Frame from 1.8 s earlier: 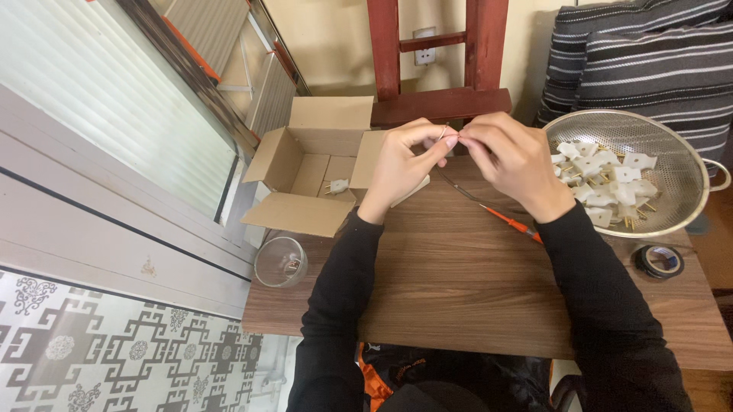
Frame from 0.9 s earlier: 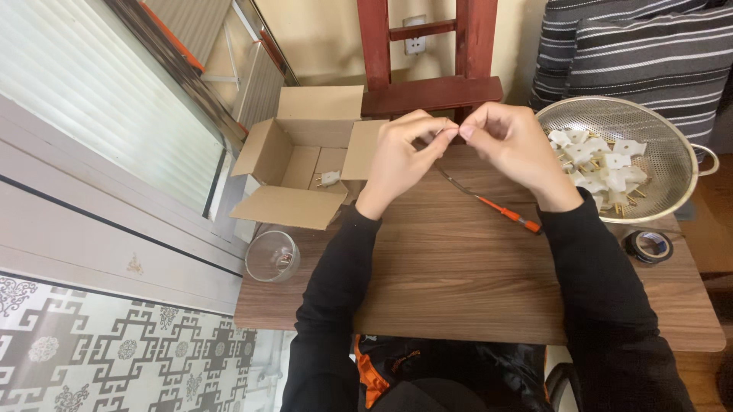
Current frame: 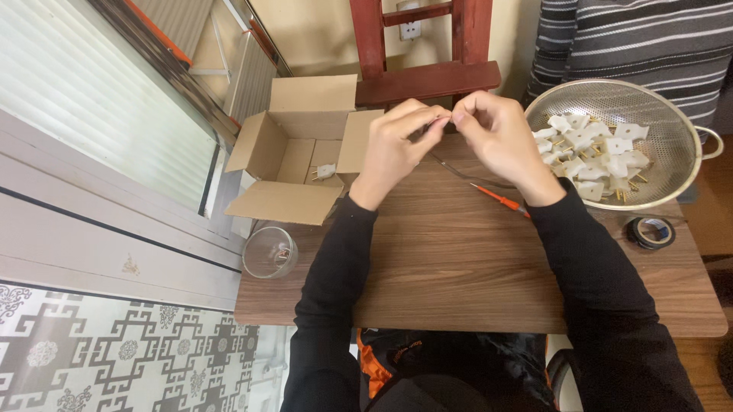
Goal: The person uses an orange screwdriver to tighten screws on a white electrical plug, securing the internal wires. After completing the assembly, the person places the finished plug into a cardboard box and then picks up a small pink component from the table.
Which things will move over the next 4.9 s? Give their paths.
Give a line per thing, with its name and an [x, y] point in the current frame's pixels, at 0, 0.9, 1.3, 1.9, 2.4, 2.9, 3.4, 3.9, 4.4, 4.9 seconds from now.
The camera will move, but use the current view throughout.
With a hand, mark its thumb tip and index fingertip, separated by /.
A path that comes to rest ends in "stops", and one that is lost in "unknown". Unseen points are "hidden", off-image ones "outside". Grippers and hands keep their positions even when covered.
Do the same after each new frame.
thin dark electrical cable: [443, 164] [443, 179] [444, 168] [443, 179] [445, 169] [445, 175] [445, 170] [444, 180] [446, 178] [447, 174]
left hand: [446, 120]/[450, 118] [439, 130]/[447, 130] [444, 121]/[448, 118] [439, 129]/[446, 130] [445, 121]/[448, 122] [437, 125]/[441, 127] [441, 123]/[443, 125] [436, 132]/[441, 132] [445, 131]/[446, 132] [442, 121]/[442, 129]
right hand: [455, 112]/[454, 125] [460, 123]/[457, 126] [455, 107]/[456, 115] [454, 122]/[453, 125] [457, 109]/[457, 119] [448, 115]/[447, 117] [455, 113]/[454, 123] [451, 126]/[451, 130] [454, 129]/[454, 126] [451, 114]/[454, 123]

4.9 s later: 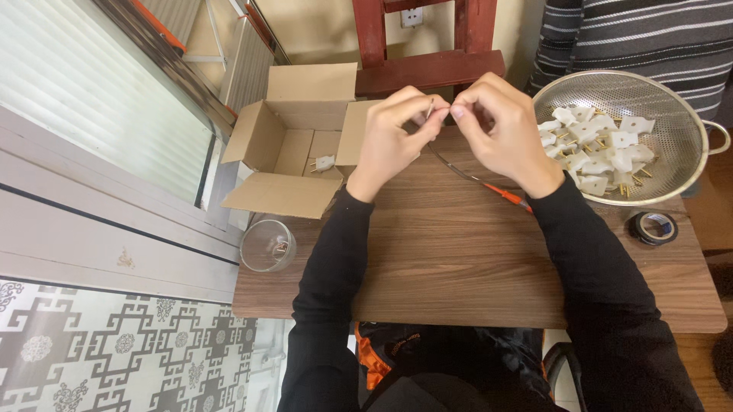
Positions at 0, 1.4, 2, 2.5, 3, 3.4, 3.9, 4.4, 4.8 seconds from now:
left hand: [446, 111]/[445, 119] [443, 116]/[442, 126] [446, 118]/[444, 131] [440, 114]/[438, 128] [446, 112]/[445, 122] [440, 106]/[431, 126] stops
right hand: [455, 104]/[458, 114] [453, 110]/[459, 107] [459, 110]/[460, 115] [453, 108]/[455, 102] [459, 104]/[458, 112] [515, 66]/[506, 69] [516, 73]/[520, 80] [504, 91]/[509, 101] [508, 123]/[513, 126]

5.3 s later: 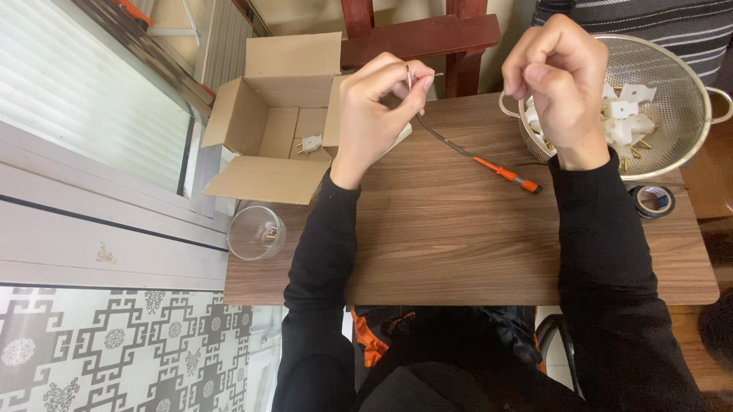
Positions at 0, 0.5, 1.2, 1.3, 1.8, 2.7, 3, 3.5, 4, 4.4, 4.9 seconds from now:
left hand: [427, 77]/[419, 109] [435, 84]/[432, 102] [439, 90]/[441, 97] [440, 90]/[443, 94] [444, 88]/[445, 81] [443, 85]/[454, 81] [445, 90]/[455, 93] [451, 103]/[461, 101] [449, 88]/[452, 79] stops
right hand: [527, 66]/[537, 76] [456, 79]/[463, 74] [455, 81]/[456, 89] [454, 82]/[457, 90] [453, 75]/[458, 85] [460, 69]/[457, 68] [453, 80]/[454, 82] [448, 92]/[453, 94] [456, 65]/[460, 77] [451, 73]/[458, 77] [456, 80]/[462, 83]

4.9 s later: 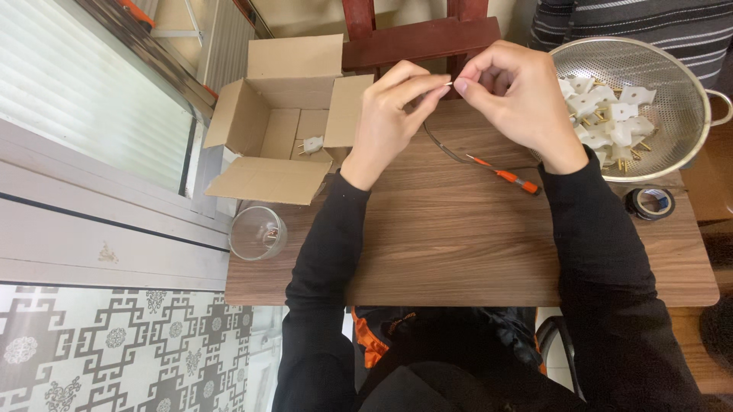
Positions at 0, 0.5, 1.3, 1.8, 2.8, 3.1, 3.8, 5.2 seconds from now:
left hand: [447, 89]/[451, 77] [437, 85]/[443, 89] [439, 88]/[442, 91] [436, 84]/[441, 82] [440, 86]/[443, 83] [434, 80]/[438, 78] [427, 74]/[427, 75] [438, 88]/[442, 83]
right hand: [457, 81]/[462, 85] [450, 82]/[451, 85] [451, 79]/[456, 88] [454, 81]/[456, 91] [454, 80]/[460, 91] [460, 71]/[462, 83] [479, 75]/[472, 82] [459, 71]/[448, 70]

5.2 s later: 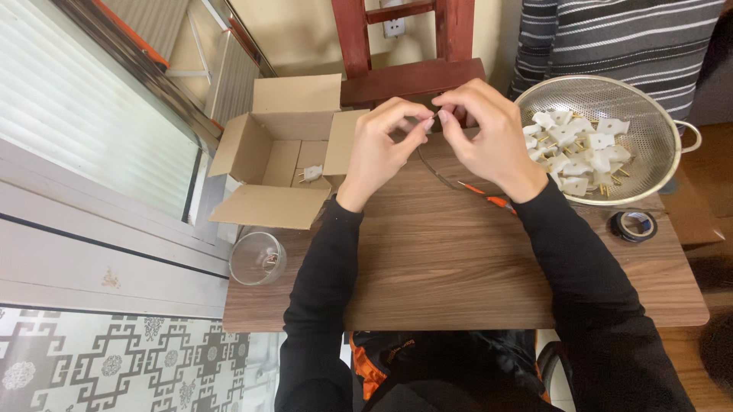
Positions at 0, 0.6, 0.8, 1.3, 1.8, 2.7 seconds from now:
right hand: [446, 107]/[436, 106] [442, 115]/[442, 116] [442, 114]/[446, 119] [441, 110]/[442, 110] [446, 116]/[443, 122] [443, 117]/[443, 122]

